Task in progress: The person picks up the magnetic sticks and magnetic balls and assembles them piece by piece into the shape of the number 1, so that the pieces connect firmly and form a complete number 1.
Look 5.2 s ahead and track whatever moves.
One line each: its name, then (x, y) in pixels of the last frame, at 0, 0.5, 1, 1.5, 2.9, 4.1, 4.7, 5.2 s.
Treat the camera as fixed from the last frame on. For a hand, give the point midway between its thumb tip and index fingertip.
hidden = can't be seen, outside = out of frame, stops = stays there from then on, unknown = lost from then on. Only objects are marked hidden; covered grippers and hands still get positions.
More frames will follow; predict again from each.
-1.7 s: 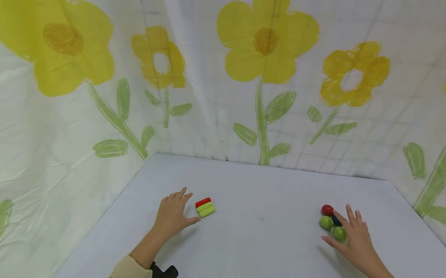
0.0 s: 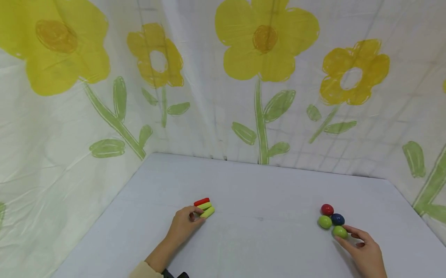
yellow-green magnetic stick: (208, 212) (208, 213) (208, 213) (217, 215) (250, 220) (261, 223) stops
green magnetic ball: (339, 232) (340, 234) (339, 234) (340, 235) (336, 236) (317, 228) (293, 217) (279, 207)
left hand: (201, 217) (202, 217) (204, 217) (214, 218) (247, 223) (258, 226) stops
right hand: (338, 231) (338, 231) (338, 233) (339, 233) (335, 234) (315, 228) (290, 216) (276, 206)

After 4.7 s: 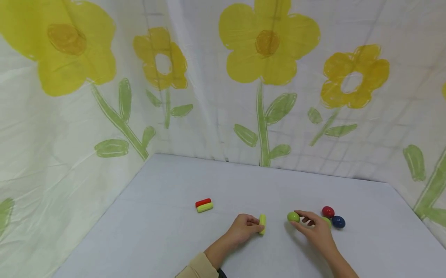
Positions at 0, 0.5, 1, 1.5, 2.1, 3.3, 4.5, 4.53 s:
green magnetic ball: (293, 218) (280, 209) (269, 204) (263, 206) (262, 208) stops
right hand: (291, 217) (277, 208) (266, 203) (259, 203) (259, 206) (270, 206) (325, 220) (325, 220)

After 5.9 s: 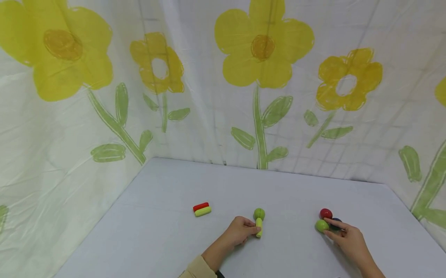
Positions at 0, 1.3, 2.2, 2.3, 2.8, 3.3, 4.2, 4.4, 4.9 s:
green magnetic ball: (321, 225) (319, 231) (315, 232) (316, 232) (311, 232) (299, 232) (283, 235) (282, 235) (272, 236)
right hand: (323, 228) (318, 231) (315, 235) (314, 235) (309, 234) (298, 234) (281, 236) (279, 236) (270, 236)

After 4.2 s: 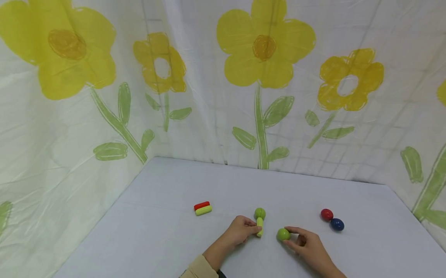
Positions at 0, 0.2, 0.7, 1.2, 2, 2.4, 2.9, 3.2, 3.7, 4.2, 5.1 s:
green magnetic ball: (283, 235) (282, 235) (272, 235) (267, 237) (261, 242) stops
left hand: (258, 230) (258, 230) (258, 230) (258, 230) (258, 230) (258, 230) (257, 229) (258, 229) (258, 229) (254, 224) (206, 209)
right hand: (281, 236) (279, 236) (270, 236) (265, 238) (259, 242) (257, 243) (256, 243) (255, 242) (257, 242) stops

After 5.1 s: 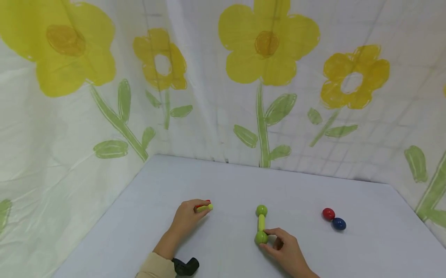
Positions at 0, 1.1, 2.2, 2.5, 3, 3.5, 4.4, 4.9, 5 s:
yellow-green magnetic stick: (261, 223) (261, 223) (261, 222) (262, 221) (262, 216) (262, 211) (261, 208) stops
yellow-green magnetic stick: (205, 208) (206, 210) (209, 211) (215, 210) (227, 217) (243, 231) (254, 241) (260, 238) (260, 237)
green magnetic ball: (261, 210) (261, 210) (261, 210) (262, 208) (261, 205) (261, 201) stops
green magnetic ball: (261, 238) (261, 238) (261, 237) (262, 235) (262, 230) (262, 224) (260, 222) stops
left hand: (207, 208) (203, 212) (206, 213) (212, 213) (225, 221) (241, 235) (254, 243) (258, 241) (259, 240)
right hand: (259, 239) (259, 238) (259, 238) (260, 236) (260, 230) (260, 225) (260, 220) stops

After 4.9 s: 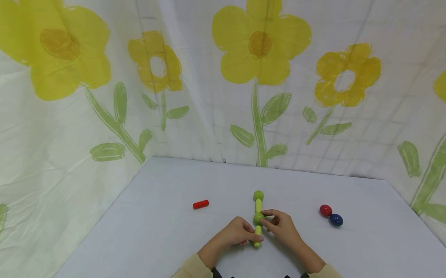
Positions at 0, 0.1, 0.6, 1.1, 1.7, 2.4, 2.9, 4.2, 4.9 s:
right hand: (257, 217) (257, 217) (257, 217) (257, 217) (257, 217) (257, 217) (266, 211) (333, 208) (335, 216)

